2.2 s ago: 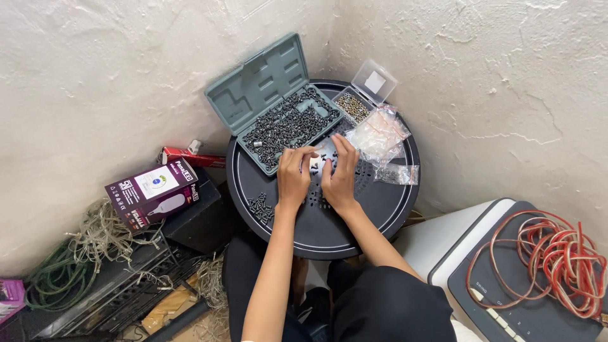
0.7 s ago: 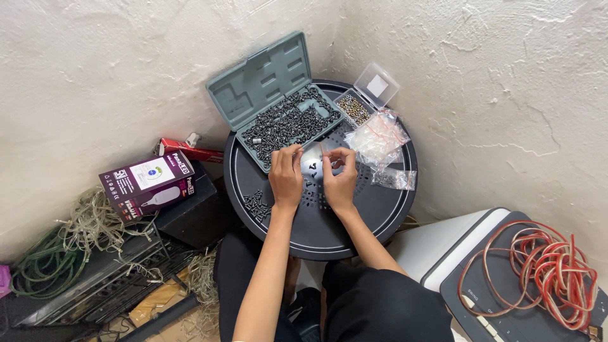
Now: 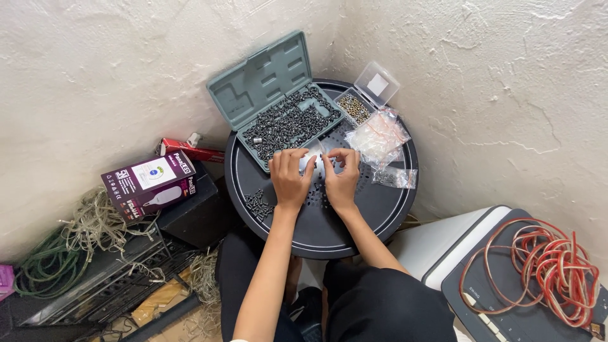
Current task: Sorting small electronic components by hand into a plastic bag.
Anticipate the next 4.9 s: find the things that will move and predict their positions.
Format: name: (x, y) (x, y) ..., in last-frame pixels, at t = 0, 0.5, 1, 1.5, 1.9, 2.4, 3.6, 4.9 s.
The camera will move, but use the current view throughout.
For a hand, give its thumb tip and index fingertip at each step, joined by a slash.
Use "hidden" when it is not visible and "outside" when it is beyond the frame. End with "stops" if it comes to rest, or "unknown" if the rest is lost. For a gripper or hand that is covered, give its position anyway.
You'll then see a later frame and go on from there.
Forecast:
left hand: (315, 155)/(307, 152) (321, 158)/(315, 158) (314, 156)/(313, 158) (313, 156)/(312, 159) (324, 162)/(314, 157) (314, 156)/(313, 159) (309, 159)/(307, 165) (307, 158)/(304, 165)
right hand: (324, 155)/(331, 158) (323, 161)/(327, 162) (318, 159)/(319, 157) (322, 157)/(321, 159) (324, 159)/(321, 159) (320, 158)/(319, 160) (323, 160)/(321, 163) (313, 163)/(308, 153)

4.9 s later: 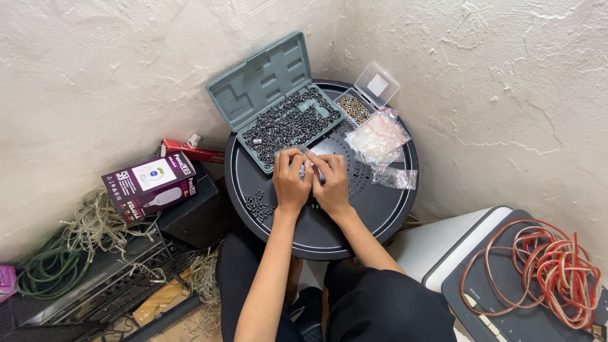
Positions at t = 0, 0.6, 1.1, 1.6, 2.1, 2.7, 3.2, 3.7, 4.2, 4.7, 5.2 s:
left hand: (307, 159)/(304, 166) (307, 157)/(304, 165) (295, 154)/(296, 152) (291, 153)/(291, 144) (283, 154)/(284, 147) (279, 153)/(281, 147) (283, 152)/(284, 150) (280, 152)/(283, 149) (289, 153)/(288, 146) (282, 152)/(286, 149) (290, 152)/(291, 151)
right hand: (313, 163)/(308, 154) (312, 164)/(309, 158) (314, 159)/(311, 155) (314, 159)/(312, 155) (314, 158)/(311, 156) (322, 156)/(315, 155) (321, 157)/(315, 162) (327, 156)/(320, 161) stops

